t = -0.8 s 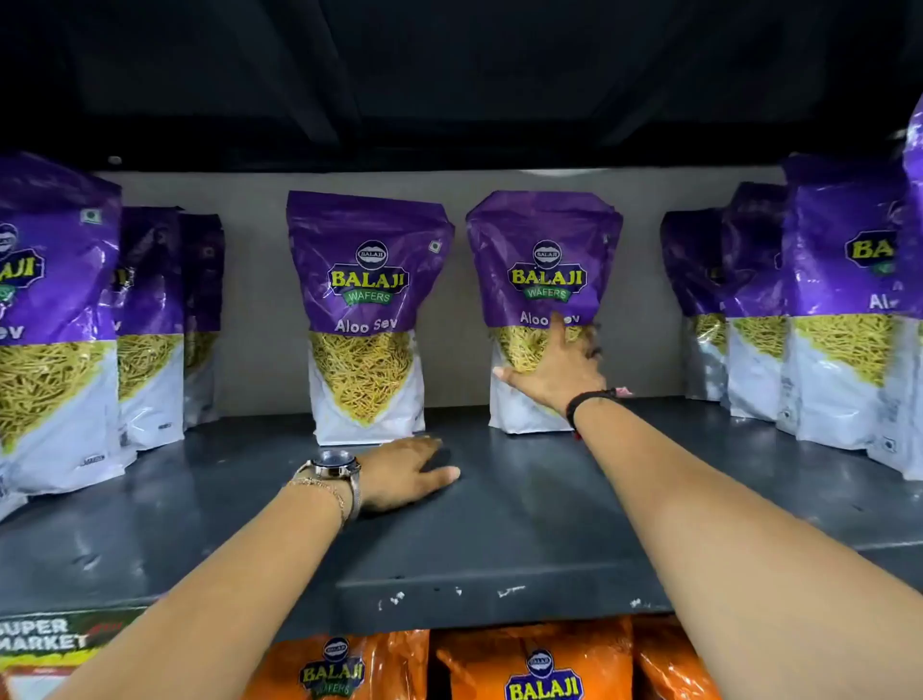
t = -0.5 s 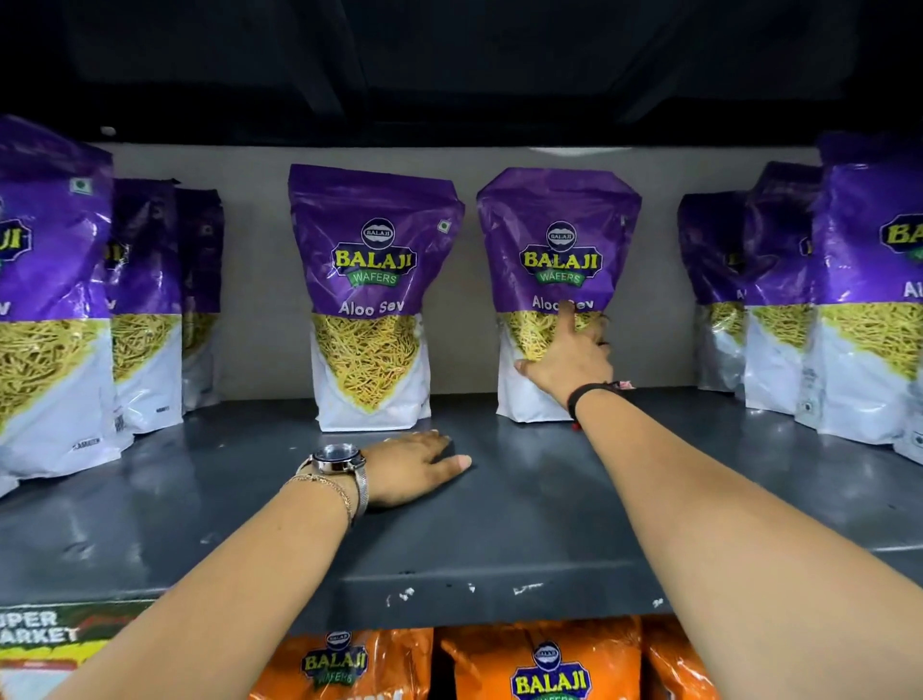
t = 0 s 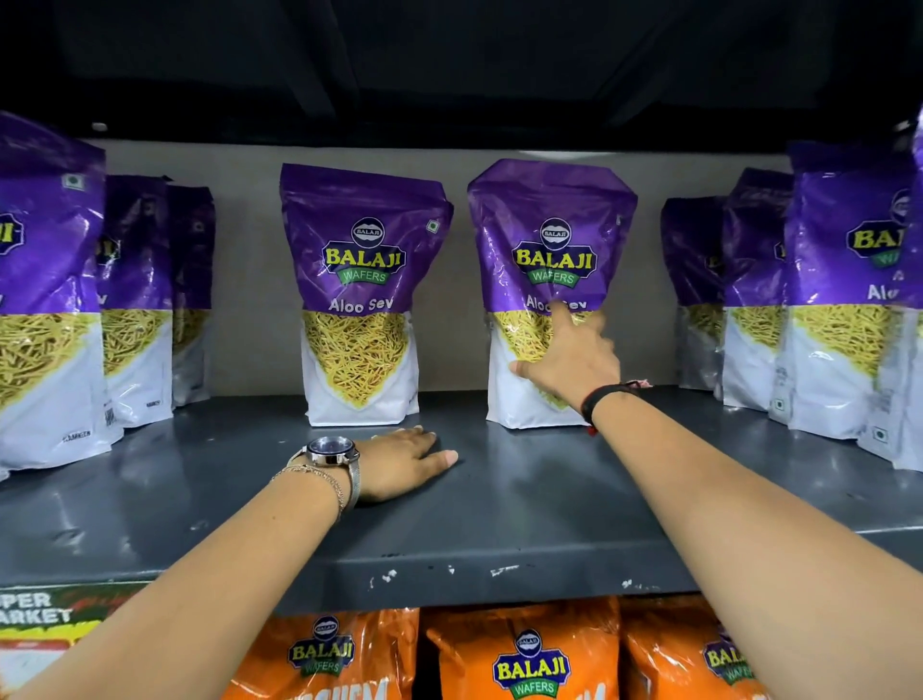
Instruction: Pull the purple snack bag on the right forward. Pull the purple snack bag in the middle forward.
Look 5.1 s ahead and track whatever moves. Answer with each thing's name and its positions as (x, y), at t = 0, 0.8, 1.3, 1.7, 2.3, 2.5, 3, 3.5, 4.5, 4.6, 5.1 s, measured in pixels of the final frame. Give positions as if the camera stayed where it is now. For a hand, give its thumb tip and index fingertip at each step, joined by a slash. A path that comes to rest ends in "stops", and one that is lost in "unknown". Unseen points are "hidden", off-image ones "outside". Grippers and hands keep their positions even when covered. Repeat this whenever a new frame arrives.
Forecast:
purple Aloo Sev snack bag: (549, 290) (583, 287) (600, 288) (615, 288) (627, 286) stops
purple Aloo Sev snack bag: (362, 294) (362, 294) (362, 294) (362, 294) (362, 294) (362, 294) (362, 294) (361, 295) (350, 291) (347, 292) (339, 295)
left hand: (456, 454)/(438, 432) (463, 461)/(434, 437) (463, 462)/(435, 437) (462, 460)/(437, 438) (461, 462)/(439, 442) (460, 465)/(441, 452) (228, 465)/(228, 447) (207, 468)/(216, 452) (207, 467)/(215, 441) stops
right hand: (513, 364)/(552, 308) (533, 384)/(587, 307) (544, 392)/(605, 305) (553, 403)/(622, 302) (555, 415)/(638, 292) (592, 385)/(710, 258) (272, 332)/(339, 251) (291, 364)/(376, 291) (288, 369)/(349, 296) (282, 374)/(348, 295) (269, 387)/(338, 291)

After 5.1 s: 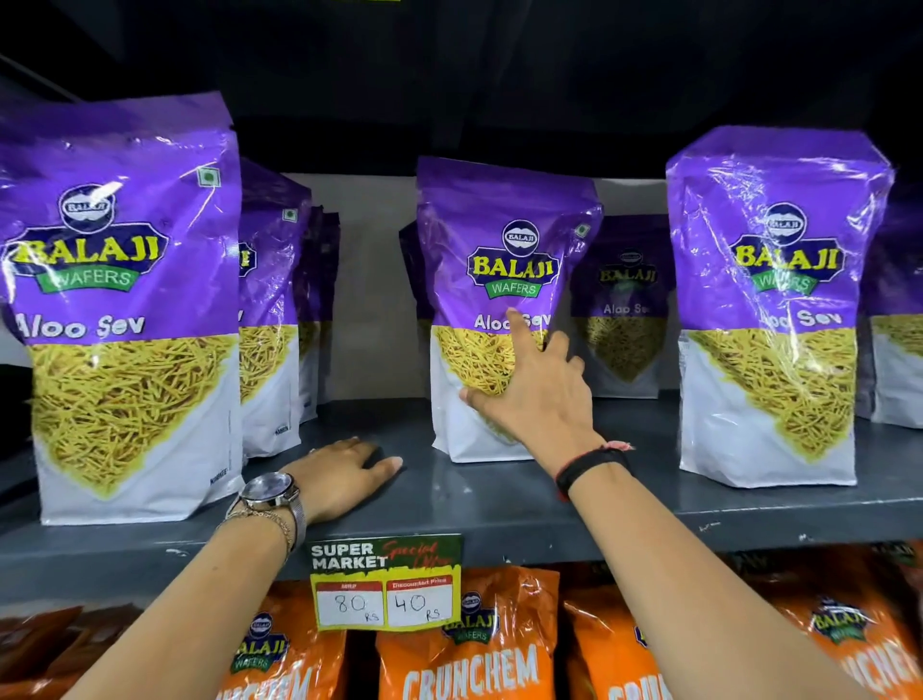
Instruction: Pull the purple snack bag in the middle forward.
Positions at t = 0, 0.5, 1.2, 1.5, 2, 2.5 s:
purple Aloo Sev snack bag: (505, 309) (506, 311) (529, 312) (537, 313) (534, 314) (524, 310)
right hand: (462, 386)/(512, 306) (460, 395)/(515, 304) (474, 421)/(541, 300) (476, 429)/(548, 297) (482, 437)/(540, 305) (479, 421)/(531, 306)

